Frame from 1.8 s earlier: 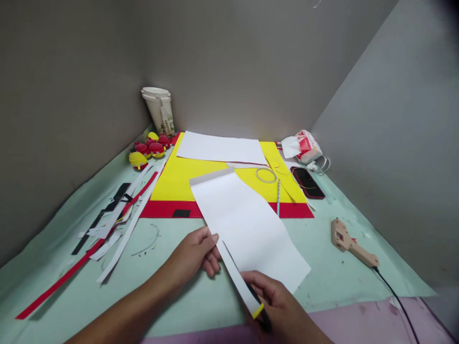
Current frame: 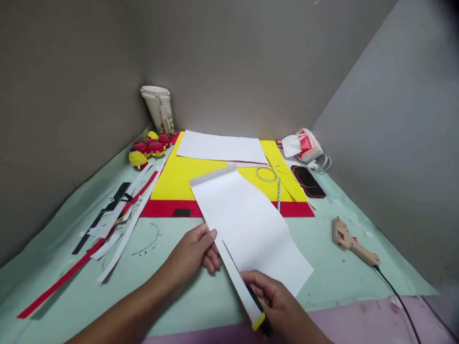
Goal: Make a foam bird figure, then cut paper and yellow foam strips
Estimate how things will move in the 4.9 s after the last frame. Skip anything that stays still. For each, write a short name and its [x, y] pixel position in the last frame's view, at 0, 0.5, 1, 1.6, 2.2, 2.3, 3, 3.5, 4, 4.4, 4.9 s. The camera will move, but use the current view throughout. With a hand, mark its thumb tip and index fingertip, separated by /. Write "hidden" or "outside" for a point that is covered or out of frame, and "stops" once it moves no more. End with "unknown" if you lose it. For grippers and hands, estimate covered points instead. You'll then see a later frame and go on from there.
white paper sheet with yellow back: [249, 228] [249, 229] [252, 231] [251, 231] [252, 232] [252, 232] [255, 221] [252, 206] [250, 204] [251, 211] [247, 208]
black-handled scissors: [252, 293] [252, 293] [253, 293] [253, 293] [252, 294] [252, 294] [249, 277] [238, 252] [233, 257] [237, 259] [236, 252]
left hand: [224, 230]/[219, 242] [223, 230]/[218, 242] [221, 228]/[218, 240] [221, 229]/[218, 239] [222, 230]/[220, 241] [222, 230]/[219, 241] [224, 213]/[221, 226] [221, 196]/[215, 212] [219, 198]/[213, 213] stops
right hand: [238, 299]/[227, 286] [238, 298]/[227, 286] [238, 300]/[228, 286] [238, 299]/[227, 283] [238, 299]/[229, 287] [238, 301]/[228, 286] [237, 283]/[229, 265] [227, 257]/[220, 244] [224, 263]/[218, 247] [226, 263]/[219, 247] [226, 257]/[219, 246]

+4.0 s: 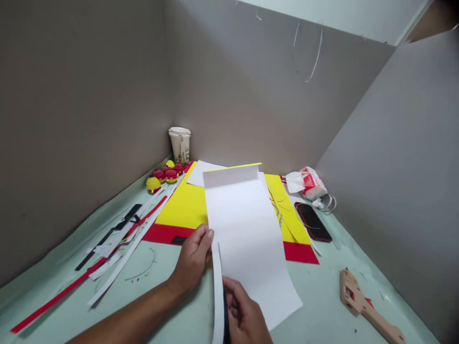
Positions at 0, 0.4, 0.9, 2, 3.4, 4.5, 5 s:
right hand: [214, 307]/[212, 286] [217, 306]/[213, 285] [217, 299]/[213, 284] [223, 298]/[216, 286] [220, 304]/[214, 287] [220, 302]/[215, 285] [220, 300]/[213, 287]

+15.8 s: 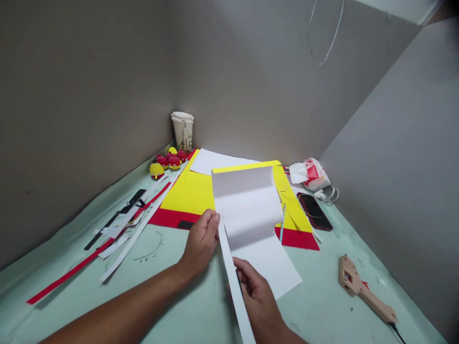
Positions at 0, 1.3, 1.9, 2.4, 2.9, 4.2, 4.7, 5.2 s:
left hand: [220, 215]/[218, 230] [220, 215]/[219, 229] [220, 215]/[219, 229] [219, 212]/[217, 228] [227, 206]/[224, 218] [226, 210]/[223, 223] stops
right hand: [226, 277]/[221, 263] [226, 277]/[221, 263] [226, 276]/[221, 262] [225, 276]/[221, 263] [229, 271]/[225, 255] [229, 272]/[224, 257] [230, 269]/[225, 255] [231, 267]/[224, 256]

